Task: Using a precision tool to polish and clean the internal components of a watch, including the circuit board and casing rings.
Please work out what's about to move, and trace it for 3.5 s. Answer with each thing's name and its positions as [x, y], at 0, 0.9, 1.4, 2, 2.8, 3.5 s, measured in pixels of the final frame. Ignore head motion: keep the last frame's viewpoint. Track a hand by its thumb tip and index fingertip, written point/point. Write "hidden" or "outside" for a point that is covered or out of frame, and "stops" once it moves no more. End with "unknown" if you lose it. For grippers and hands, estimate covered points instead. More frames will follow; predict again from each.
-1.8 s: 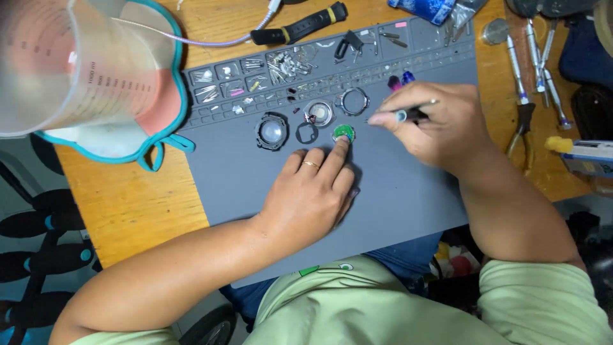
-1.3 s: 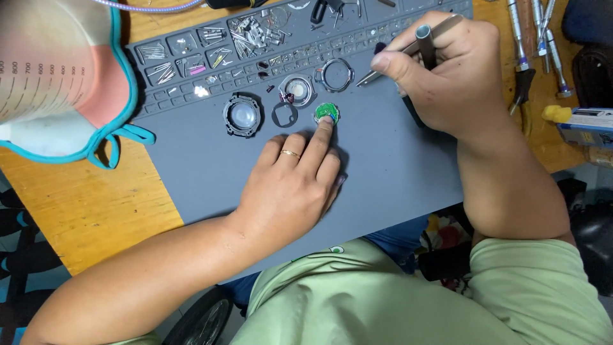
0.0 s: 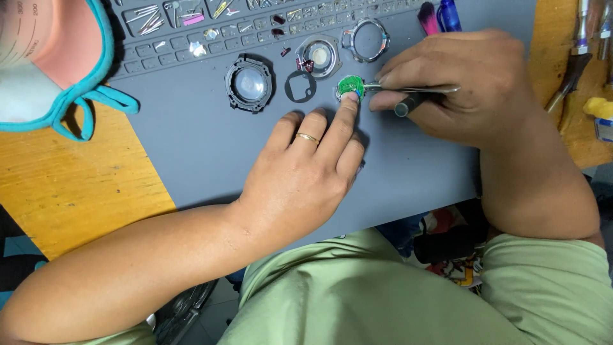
metal tweezers: [412, 88] [414, 87] [413, 79] [409, 89] [422, 79] [406, 91]
dark gray precision screwdriver: [414, 102] [418, 101] [420, 91] [414, 106] [428, 94] [410, 107]
left hand: [350, 150]/[344, 140] [342, 149]/[344, 140] [342, 147]/[343, 139] [339, 147]/[343, 141] stops
right hand: [369, 99]/[387, 89] [369, 96]/[389, 87] [364, 88]/[386, 82] [366, 95]/[385, 87] [368, 84]/[394, 75] [359, 87]/[384, 85]

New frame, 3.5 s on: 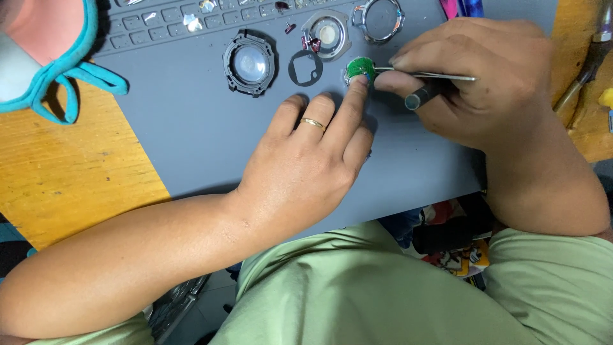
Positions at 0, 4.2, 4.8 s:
dark gray precision screwdriver: [427, 93] [472, 73] [468, 65]
right hand: [372, 69]/[400, 68] [418, 74]/[443, 54] [420, 72]/[441, 48]

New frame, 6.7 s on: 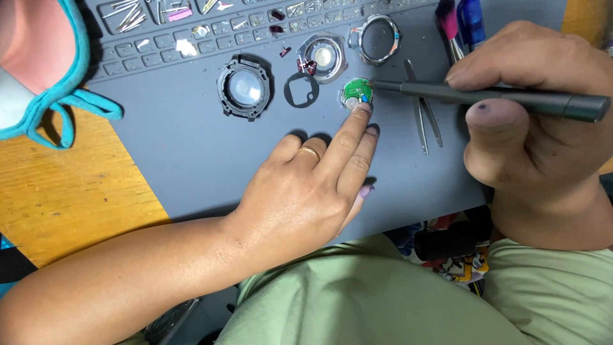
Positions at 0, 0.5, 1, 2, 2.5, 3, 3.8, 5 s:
dark gray precision screwdriver: [493, 98] [489, 95] [477, 105] [476, 85] [480, 84] [478, 100] [465, 101] [477, 56]
left hand: [368, 182]/[369, 132] [367, 180]/[363, 136] [367, 177]/[358, 142] [362, 177]/[352, 151] stops
right hand: [481, 92]/[462, 75] [481, 93]/[462, 76] [405, 115]/[447, 80] [451, 93]/[493, 31] [450, 96]/[485, 28] [436, 108]/[464, 45] [416, 102]/[436, 60] [427, 78]/[449, 21]

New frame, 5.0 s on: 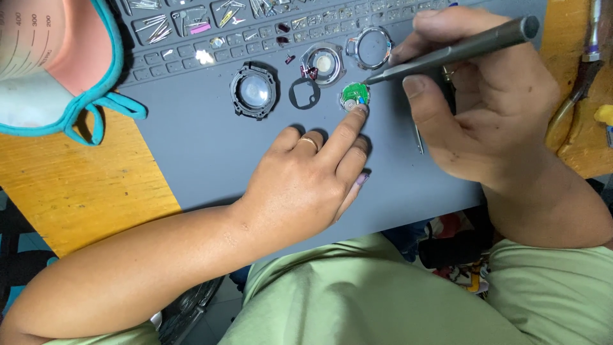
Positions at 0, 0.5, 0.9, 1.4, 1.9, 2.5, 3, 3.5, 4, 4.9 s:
metal tweezers: [416, 129] [416, 129] [416, 129] [410, 110] [403, 89] [398, 94] [416, 77] [400, 90] [427, 62] [437, 65]
dark gray precision screwdriver: [452, 54] [471, 45] [522, 44] [421, 101] [422, 103] [407, 112] [435, 87] [409, 105] [457, 79] [467, 48]
right hand: [413, 74]/[427, 26] [428, 64]/[448, 25] [473, 65]/[489, 33] [412, 120]/[420, 83] [419, 77]/[393, 79] [419, 85]/[389, 90] [405, 67]/[402, 74] [411, 75]/[392, 83] [417, 51]/[411, 61] [449, 46]/[462, 22]

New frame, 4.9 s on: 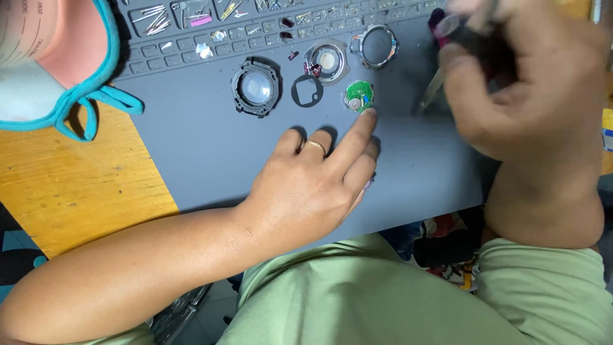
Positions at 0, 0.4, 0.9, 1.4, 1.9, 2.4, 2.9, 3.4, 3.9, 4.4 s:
metal tweezers: [450, 62] [425, 90] stops
dark gray precision screwdriver: [479, 46] [496, 32] [464, 85] [457, 82] [445, 92] [447, 96] [451, 103] [430, 106] [432, 95] [432, 94]
left hand: [361, 165]/[362, 145] [359, 168]/[372, 150] [353, 159]/[360, 147] [368, 160]/[354, 153] [369, 167]/[354, 155] [369, 187]/[347, 168] [376, 194]/[351, 176] [375, 190]/[352, 171] stops
right hand: [460, 44]/[475, 19] [447, 62]/[449, 45] [421, 92]/[435, 68] [417, 87]/[432, 69] [404, 111]/[421, 75] [426, 108]/[469, 56] [430, 107]/[551, 61] [418, 111]/[492, 81] [406, 100]/[497, 60] [415, 103]/[499, 60]

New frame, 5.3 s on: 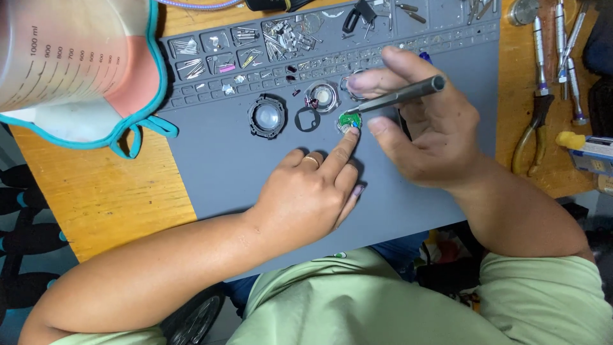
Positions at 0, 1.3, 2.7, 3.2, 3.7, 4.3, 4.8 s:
dark gray precision screwdriver: [395, 98] [446, 72] hidden hidden hidden [419, 103] [412, 101]
left hand: [359, 188]/[340, 175] [357, 184]/[339, 173] [348, 120]/[348, 40] [366, 131]/[360, 49] [357, 127]/[356, 54] [366, 172]/[354, 123] [362, 170]/[349, 120]
right hand: [377, 114]/[392, 58] [414, 86]/[442, 41] unknown

